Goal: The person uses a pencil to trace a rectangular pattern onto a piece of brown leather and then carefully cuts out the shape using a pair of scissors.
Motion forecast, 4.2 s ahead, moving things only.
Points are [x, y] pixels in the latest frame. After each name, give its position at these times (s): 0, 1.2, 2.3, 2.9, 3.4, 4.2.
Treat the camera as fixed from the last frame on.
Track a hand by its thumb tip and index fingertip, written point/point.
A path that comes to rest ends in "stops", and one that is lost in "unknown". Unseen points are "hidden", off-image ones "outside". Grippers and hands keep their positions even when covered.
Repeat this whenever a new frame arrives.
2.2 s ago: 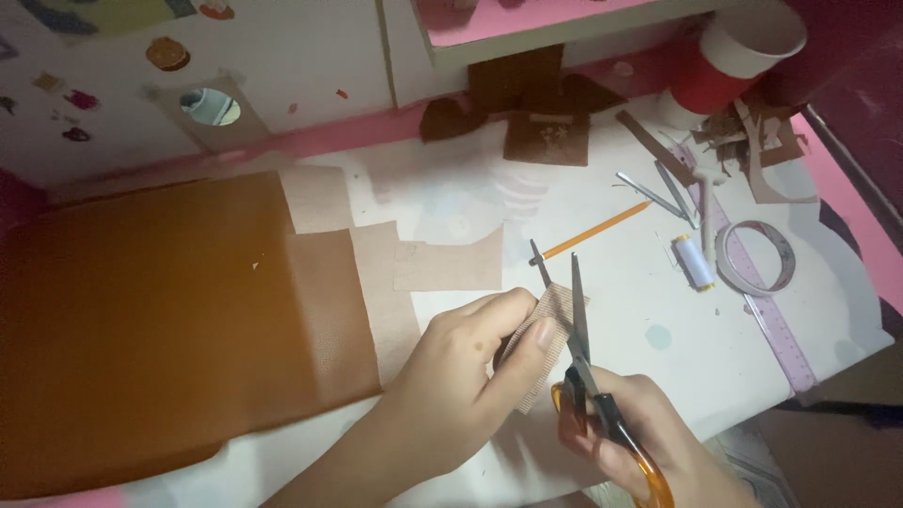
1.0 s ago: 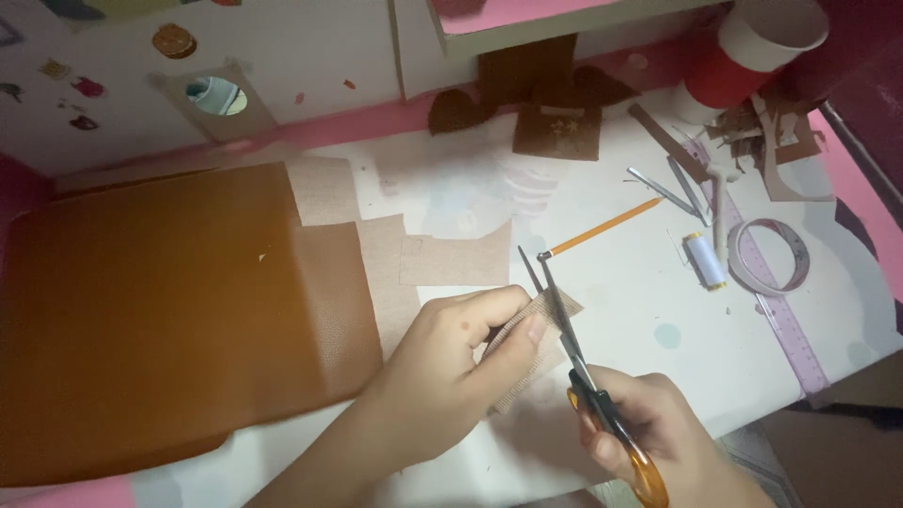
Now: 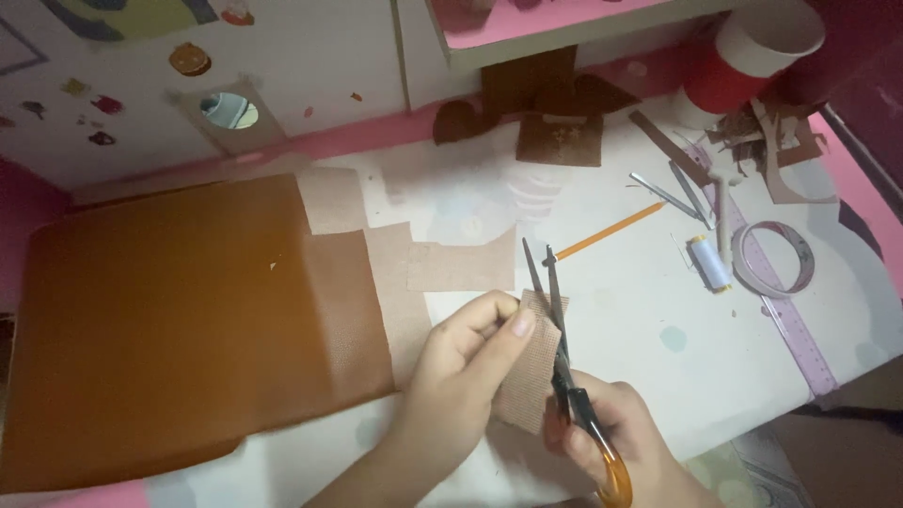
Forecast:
scissors with orange and black handles: [564, 367] [560, 371] [554, 370] [552, 376] [548, 384] [557, 372]
small leather strip with beige woven backing: [531, 364] [535, 363] [581, 354] [574, 357] [552, 368] [501, 361]
left hand: [527, 315]/[525, 353] [511, 308]/[503, 332] [511, 315]/[510, 346] [512, 326]/[499, 353] [511, 323]/[502, 339] [509, 317]/[512, 322]
right hand: [572, 429]/[566, 446] [556, 427]/[553, 445] [544, 428]/[546, 432] [544, 426]/[553, 441] [533, 424]/[559, 430] [551, 424]/[582, 438]

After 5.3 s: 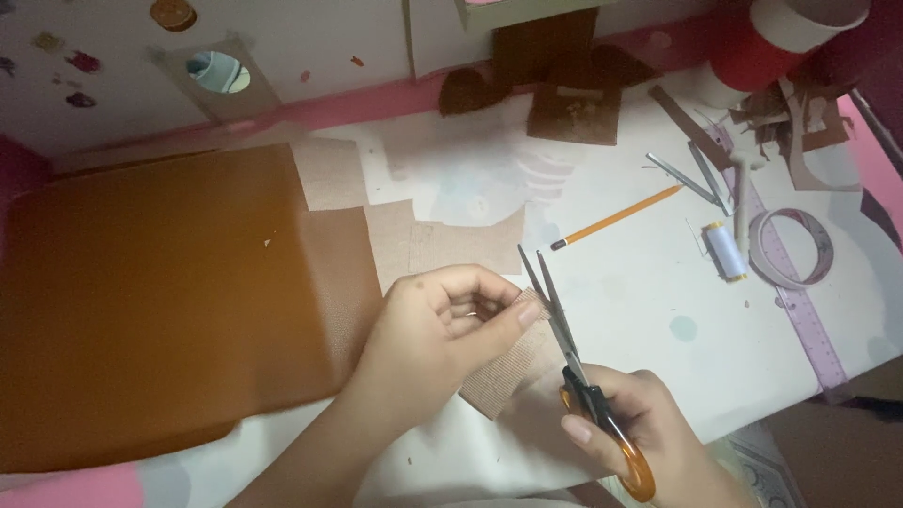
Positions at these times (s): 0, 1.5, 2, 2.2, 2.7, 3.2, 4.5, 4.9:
scissors with orange and black handles: [573, 363] [570, 370] [569, 373] [569, 373] [566, 377] [557, 384] [572, 384] [567, 378]
small leather strip with beige woven backing: [498, 364] [480, 310] [478, 300] [478, 299] [482, 285] [485, 287] [541, 376] [528, 375]
left hand: [534, 313]/[529, 318] [532, 307]/[527, 317] [517, 296]/[495, 281] [518, 295]/[495, 281] [509, 279]/[491, 257] [496, 271]/[471, 219] [532, 336]/[523, 340] [528, 335]/[517, 338]
right hand: [563, 418]/[586, 432] [564, 427]/[603, 444] [562, 427]/[601, 445] [562, 428]/[598, 445] [561, 432]/[598, 449] [554, 440]/[587, 452] [552, 440]/[564, 453] [552, 434]/[584, 449]

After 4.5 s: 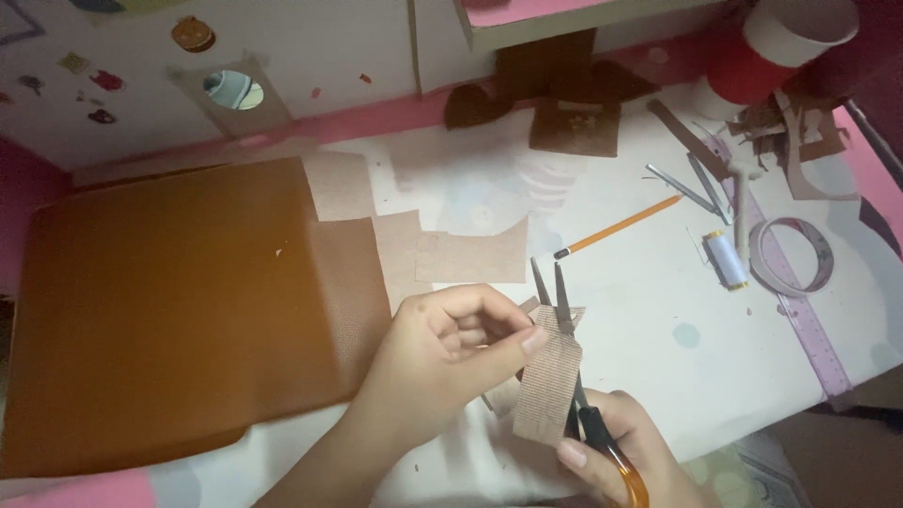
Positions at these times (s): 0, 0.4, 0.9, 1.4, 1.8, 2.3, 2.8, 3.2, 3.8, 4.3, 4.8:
scissors with orange and black handles: [577, 387] [572, 381] [573, 379] [571, 375] [566, 378] [567, 375] [570, 360] [571, 363] [572, 371] stops
small leather strip with beige woven backing: [547, 377] [535, 376] [524, 385] [511, 375] [497, 378] [488, 326] [503, 313] [496, 309] [505, 282] [510, 276] [520, 274]
left hand: [538, 339]/[529, 343] [535, 338]/[524, 341] [534, 346]/[524, 344] [537, 332]/[534, 334] [531, 337]/[521, 346] [527, 314]/[518, 320] [539, 324]/[546, 324] [538, 320]/[547, 316] [537, 313]/[540, 305] [541, 315]/[519, 323] [536, 311]/[513, 323]
right hand: [559, 441]/[570, 454] [559, 436]/[590, 452] [561, 438]/[588, 450] [560, 434]/[595, 449] [559, 438]/[597, 450] [557, 429]/[598, 447] [551, 414]/[580, 434] [553, 419]/[588, 437] [556, 424]/[591, 444] stops

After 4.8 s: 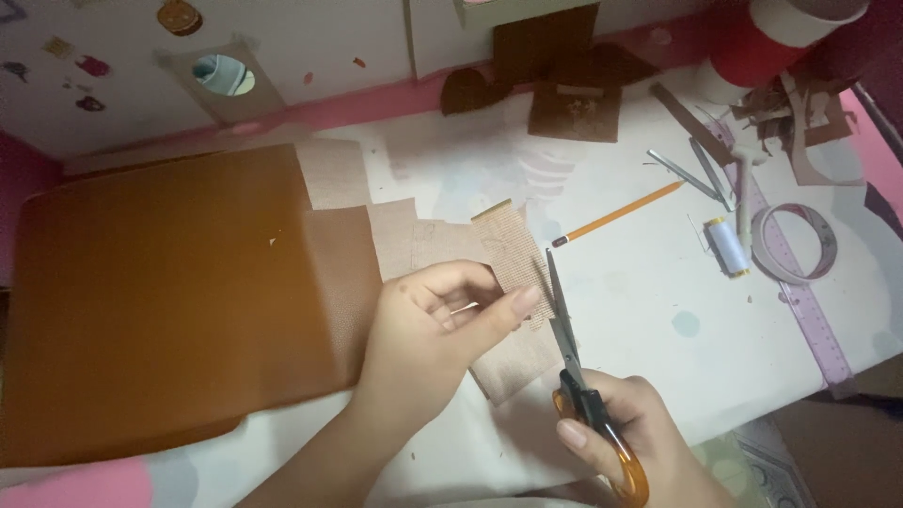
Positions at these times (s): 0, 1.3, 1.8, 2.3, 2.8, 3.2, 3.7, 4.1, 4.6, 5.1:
scissors with orange and black handles: [571, 363] [559, 376] [557, 378] [559, 370] [562, 373] [562, 368] [573, 371] stops
small leather strip with beige woven backing: [516, 262] [550, 271] [546, 273] [537, 268] [535, 263] [502, 274] [508, 329] [501, 325] [501, 324] [500, 300]
left hand: [532, 301]/[509, 313] [535, 302]/[506, 294] [535, 298]/[500, 298] [522, 308]/[502, 293] [530, 321]/[505, 297] [520, 305]/[505, 304] [546, 340]/[512, 356] [541, 324]/[532, 331] [541, 330]/[530, 337] [536, 329]/[536, 313]
right hand: [557, 422]/[586, 439] [552, 438]/[584, 453] [547, 436]/[585, 454] [547, 424]/[585, 445] [547, 430]/[583, 445] [549, 426]/[590, 441] [552, 427]/[574, 448] [551, 428]/[577, 448] [560, 434]/[583, 447] [564, 440]/[583, 447]

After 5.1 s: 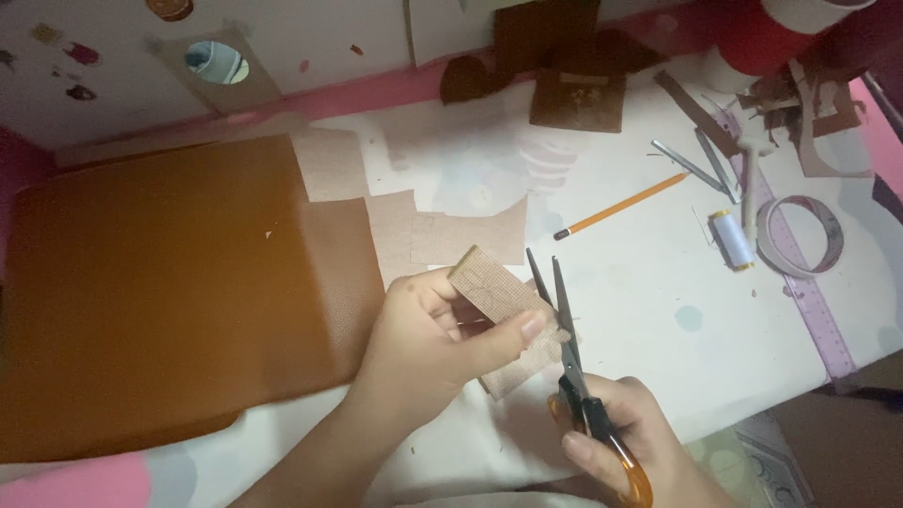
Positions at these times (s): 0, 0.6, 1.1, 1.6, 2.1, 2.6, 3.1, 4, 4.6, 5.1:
small leather strip with beige woven backing: [501, 294] [521, 283] [538, 266] [562, 266] [569, 273] [581, 291] [591, 296] [592, 321] [568, 271] [535, 265]
left hand: [538, 323]/[538, 307] [532, 309]/[501, 313] [507, 283]/[501, 283] [535, 323]/[524, 331] [532, 322]/[522, 326] [535, 309]/[523, 310] [535, 326]/[527, 329] [530, 318]/[523, 321] [528, 304]/[518, 309] [534, 317]/[522, 325]

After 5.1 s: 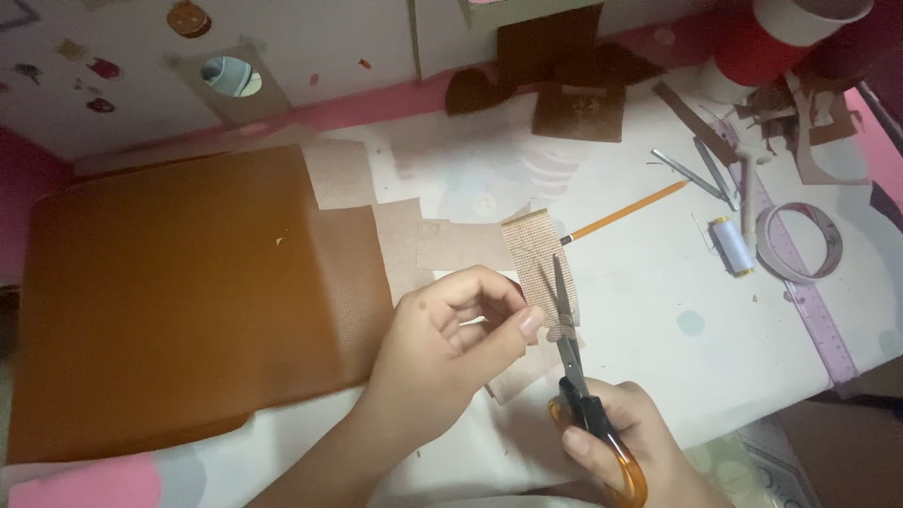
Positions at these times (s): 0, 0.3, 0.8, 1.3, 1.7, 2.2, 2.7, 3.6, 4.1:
small leather strip with beige woven backing: [538, 270] [538, 276] [548, 278] [556, 277] [563, 286] [592, 293] [605, 298] [593, 343] [593, 342]
left hand: [537, 320]/[525, 327] [539, 329]/[528, 332] [536, 332]/[528, 334] [542, 325]/[532, 329] [546, 335]/[535, 340] [539, 327]/[528, 330] [546, 322]/[541, 323] [537, 317]/[531, 320] [541, 326]/[537, 331]
right hand: [564, 432]/[577, 443] [570, 439]/[586, 445] [569, 435]/[584, 445] [561, 429]/[587, 444] [567, 437]/[584, 443] [567, 435]/[595, 446] [567, 427]/[586, 439] [568, 434]/[594, 444] [567, 436]/[581, 448]

